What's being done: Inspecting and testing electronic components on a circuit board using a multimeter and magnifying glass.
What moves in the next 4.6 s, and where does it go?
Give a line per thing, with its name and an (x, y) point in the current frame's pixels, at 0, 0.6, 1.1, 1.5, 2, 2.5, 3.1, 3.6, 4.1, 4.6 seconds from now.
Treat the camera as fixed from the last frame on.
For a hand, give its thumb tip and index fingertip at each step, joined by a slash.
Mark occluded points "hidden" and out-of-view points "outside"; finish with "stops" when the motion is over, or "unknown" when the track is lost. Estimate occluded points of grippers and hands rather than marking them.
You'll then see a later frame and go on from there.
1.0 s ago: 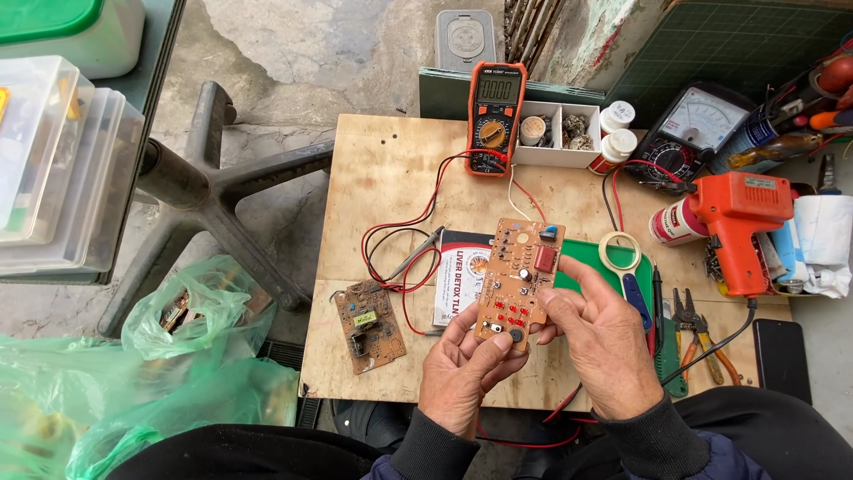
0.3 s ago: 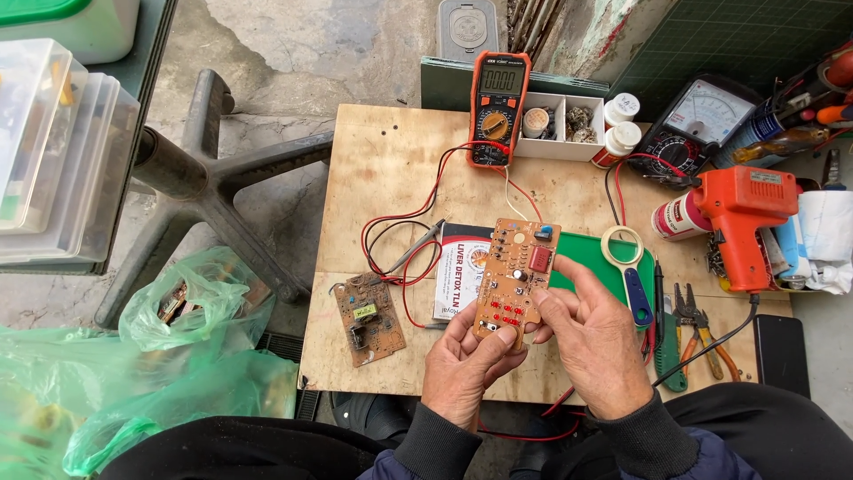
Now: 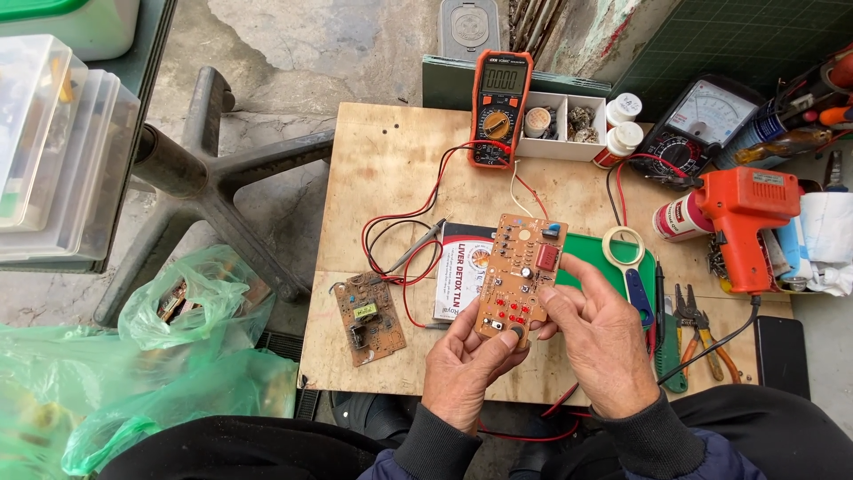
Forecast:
orange and green circuit board with wires: (521, 277) (522, 282) (521, 294) (536, 345) (550, 352) (497, 330) (504, 345) (503, 330) (511, 337) (503, 349)
orange soldering gun: (745, 211) (745, 211) (745, 211) (745, 211) (745, 211) (745, 211) (740, 212) (784, 216) (786, 352) (644, 382)
left hand: (510, 337)/(484, 299) (528, 346)/(499, 292) (539, 354)/(502, 294) (515, 353)/(542, 319) (526, 370)/(553, 336) (489, 317)/(487, 296) (478, 302)/(480, 287) (486, 297)/(482, 279) (505, 310)/(490, 284) (490, 313)/(486, 290)
right hand: (543, 289)/(544, 254) (549, 289)/(543, 264) (547, 300)/(527, 275) (537, 305)/(508, 309) (539, 304)/(512, 327) (541, 292)/(518, 302) (738, 241)/(742, 253) (785, 253)/(749, 272) (724, 358)/(714, 340) (576, 389)/(611, 353)

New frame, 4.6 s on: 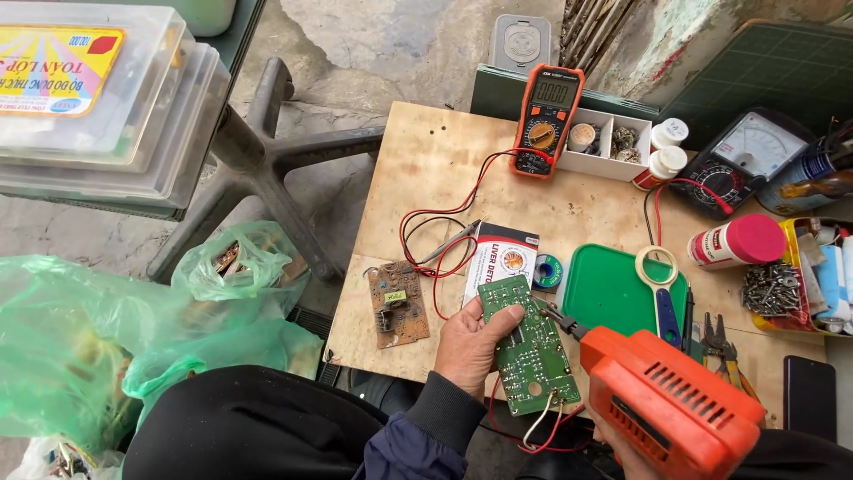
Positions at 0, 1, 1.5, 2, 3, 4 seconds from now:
orange and green circuit board with wires: (528, 345) (529, 347) (524, 346) (521, 347) (510, 320) (517, 344)
orange soldering gun: (664, 400) (645, 392) (643, 389) (696, 317) (692, 150) (623, 367)
left hand: (519, 309)/(516, 289) (521, 314)/(514, 290) (518, 313)/(512, 292) (512, 311)/(507, 300) stops
right hand: (594, 396)/(632, 366) (553, 360)/(580, 329) (574, 388)/(623, 344) (623, 317)/(658, 299) (651, 165)/(654, 193) (568, 389)/(595, 335)

